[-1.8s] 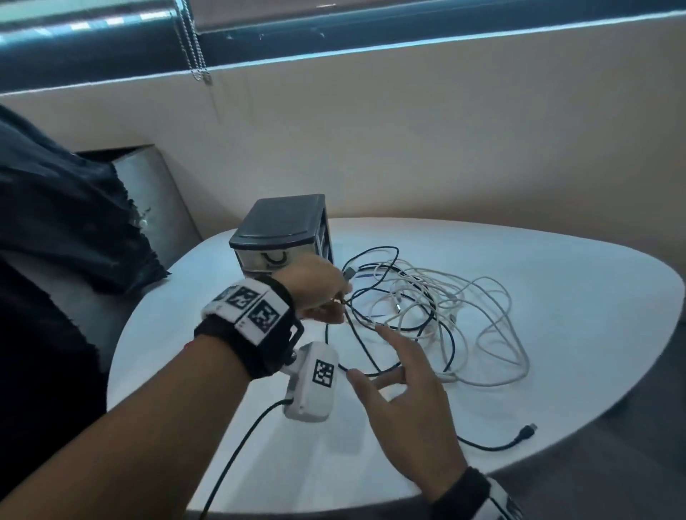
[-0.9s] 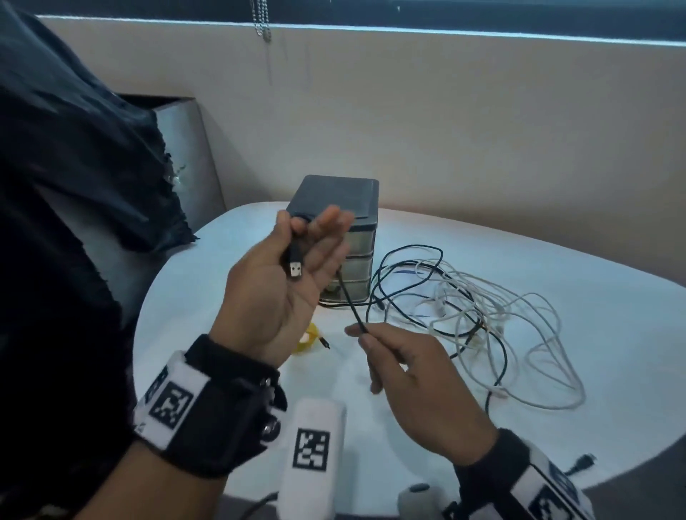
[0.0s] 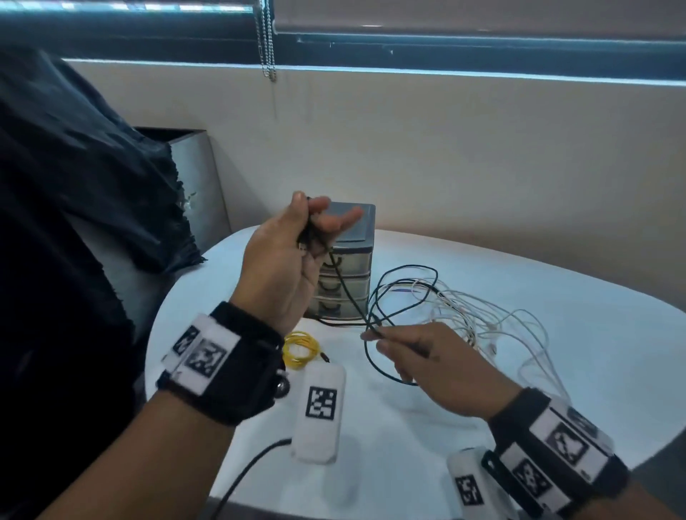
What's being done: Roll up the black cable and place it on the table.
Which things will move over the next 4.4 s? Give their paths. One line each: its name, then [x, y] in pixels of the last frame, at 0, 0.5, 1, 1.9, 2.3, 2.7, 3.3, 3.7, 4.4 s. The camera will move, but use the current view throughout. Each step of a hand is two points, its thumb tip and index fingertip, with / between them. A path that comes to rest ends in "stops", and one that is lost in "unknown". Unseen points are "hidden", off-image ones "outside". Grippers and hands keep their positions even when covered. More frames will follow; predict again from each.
short black USB cable: [352, 300] [430, 261] [480, 215] [414, 187] [383, 252] [311, 358] [324, 342] [276, 426] [307, 364]
left hand: [295, 199]/[324, 208] [391, 262]/[409, 299] [365, 294]/[356, 336] [336, 302]/[322, 343] [300, 279]/[281, 312] [265, 279]/[301, 274] [307, 330]/[362, 351] [302, 326]/[323, 342] [303, 313]/[332, 324]
right hand: [380, 338]/[361, 338] [428, 265]/[429, 274] [518, 174]/[521, 180] [502, 140]/[516, 154] [460, 261]/[443, 250] [339, 444]/[329, 454] [374, 333]/[362, 344] [284, 501]/[274, 505] [303, 429]/[302, 440]

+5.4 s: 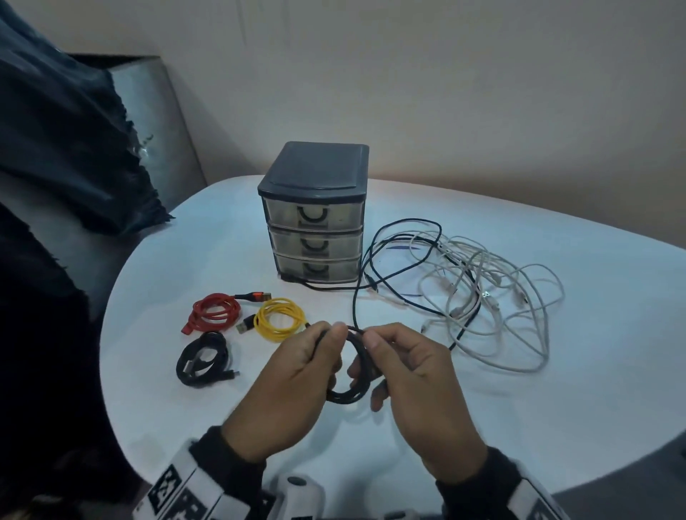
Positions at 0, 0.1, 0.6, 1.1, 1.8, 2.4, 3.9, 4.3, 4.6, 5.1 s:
short black USB cable: [348, 368] [341, 368] [332, 372] [332, 358] [331, 349] [335, 344] [343, 340] [339, 350] [290, 389] [246, 388]
left hand: [346, 328]/[340, 365] [336, 322]/[322, 366] [331, 319]/[321, 370] [334, 304]/[329, 357] [325, 316]/[313, 352] [308, 305]/[330, 341] [340, 322]/[348, 339] [331, 325]/[338, 352] [275, 334]/[282, 347] [220, 308]/[232, 318]
right hand: [367, 337]/[348, 348] [360, 344]/[345, 355] [386, 326]/[370, 330] [373, 332]/[342, 358] [340, 377]/[344, 396] [380, 344]/[372, 334] [369, 338]/[360, 339] [362, 344]/[350, 365] [315, 368]/[316, 387] [285, 381]/[287, 390]

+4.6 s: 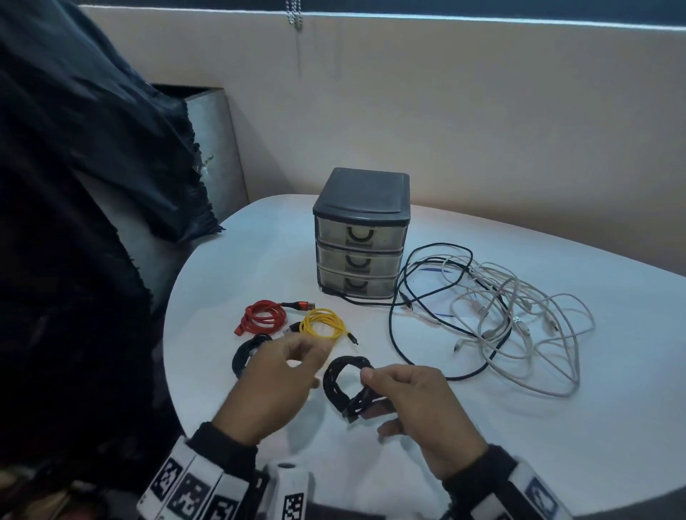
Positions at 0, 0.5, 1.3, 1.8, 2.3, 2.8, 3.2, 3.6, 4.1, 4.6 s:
short black USB cable: [349, 386] [308, 383] hidden hidden [313, 391] stops
long black cable: [445, 306] [445, 306] [445, 306] [446, 309] [556, 273] [549, 189] [477, 20] outside [501, 190] [534, 167]
tangle of white cables: [520, 324] [520, 324] [520, 324] [520, 324] [520, 324] [520, 324] [520, 324] [520, 324] [580, 296] [585, 308]
left hand: [328, 338]/[333, 351] [284, 311]/[294, 321] [353, 335]/[360, 342] [408, 304]/[407, 272] [443, 415]/[388, 452] [509, 219]/[467, 217] [480, 6]/[504, 78] outside [383, 238]/[403, 242] [393, 204]/[422, 218]
right hand: [362, 373]/[360, 391] [332, 383]/[333, 392] [395, 327]/[380, 291] [426, 292]/[423, 302] [624, 131]/[622, 141] unknown

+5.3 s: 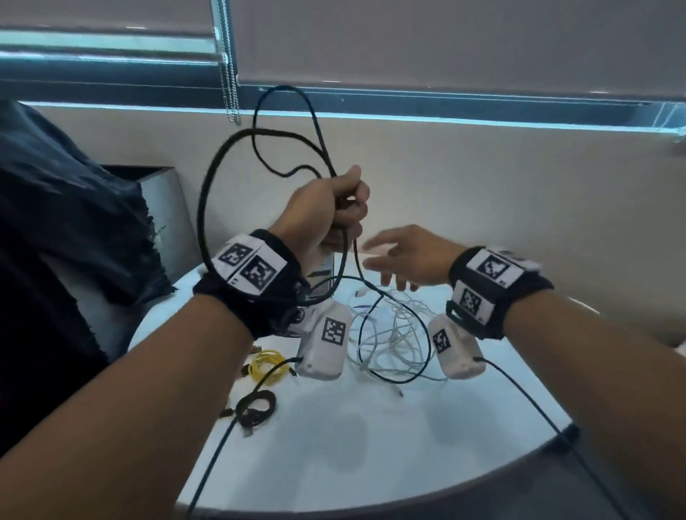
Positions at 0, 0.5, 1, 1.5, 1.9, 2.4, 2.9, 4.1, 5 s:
long black cable: [327, 204] [322, 198] [336, 234] [350, 289] [350, 293] [346, 276] [348, 279] [341, 245] [434, 281]
tangle of white cables: [394, 338] [394, 338] [389, 313] [406, 316] [414, 315] [399, 314] [404, 337] [405, 318] [405, 318]
left hand: [356, 172]/[358, 200] [357, 167]/[364, 205] [328, 228]/[356, 240] [330, 304]/[348, 323] [319, 319]/[333, 339] [327, 303]/[346, 318] [325, 312]/[341, 318] [315, 290]/[333, 299] [428, 204]/[392, 216]
right hand: [365, 260]/[363, 252] [346, 273]/[362, 290] [384, 114]/[389, 115] [434, 145]/[444, 147] [489, 135]/[485, 136] [443, 169]/[440, 192] [431, 206]/[427, 223] [453, 65]/[479, 8] [460, 265]/[459, 269]

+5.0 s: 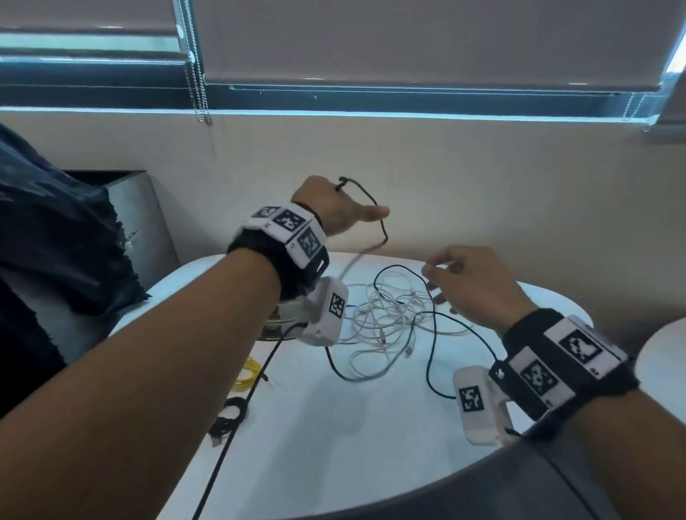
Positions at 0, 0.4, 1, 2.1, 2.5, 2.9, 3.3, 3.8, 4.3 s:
long black cable: [402, 279] [330, 340] [388, 340] [390, 349] [387, 351] [398, 355] [410, 359] [407, 356] [330, 412]
left hand: [389, 201]/[355, 214] [325, 253]/[321, 284] [268, 291]/[292, 293] [289, 348]/[304, 375] [275, 344]/[281, 371] unknown
right hand: [423, 262]/[424, 266] [340, 257]/[319, 266] [279, 362]/[273, 373] [303, 364]/[306, 376] [298, 359]/[295, 342] [176, 377]/[179, 360] [282, 363]/[288, 311] [292, 347]/[287, 335] [306, 409]/[298, 414]

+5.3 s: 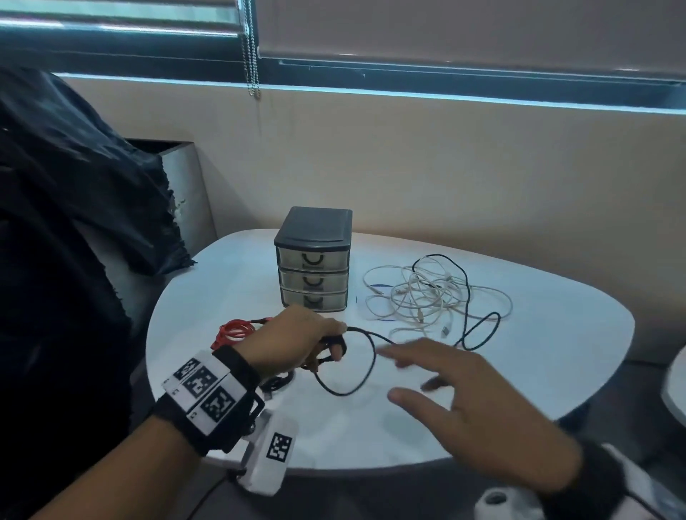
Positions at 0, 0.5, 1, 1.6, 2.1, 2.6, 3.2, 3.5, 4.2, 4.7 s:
long black cable: [359, 348] [354, 312] [381, 330] [358, 285] [351, 325] [387, 297] [358, 347] [331, 279] [374, 315] [328, 244]
left hand: [344, 320]/[337, 359] [313, 260]/[347, 269] [349, 284]/[352, 301] [328, 247]/[370, 268] [338, 285]/[343, 307] [342, 299]/[336, 335] [371, 312]/[373, 362] [319, 242]/[345, 266] [405, 334]/[376, 332] [255, 246]/[247, 276]
right hand: [386, 392]/[370, 352] [356, 326]/[345, 323] [406, 367]/[401, 369] [405, 297]/[392, 297] [384, 340]/[385, 349] [452, 297]/[466, 268] [384, 339]/[371, 301] [392, 310]/[388, 317] [425, 313]/[435, 322] [559, 275]/[574, 279]

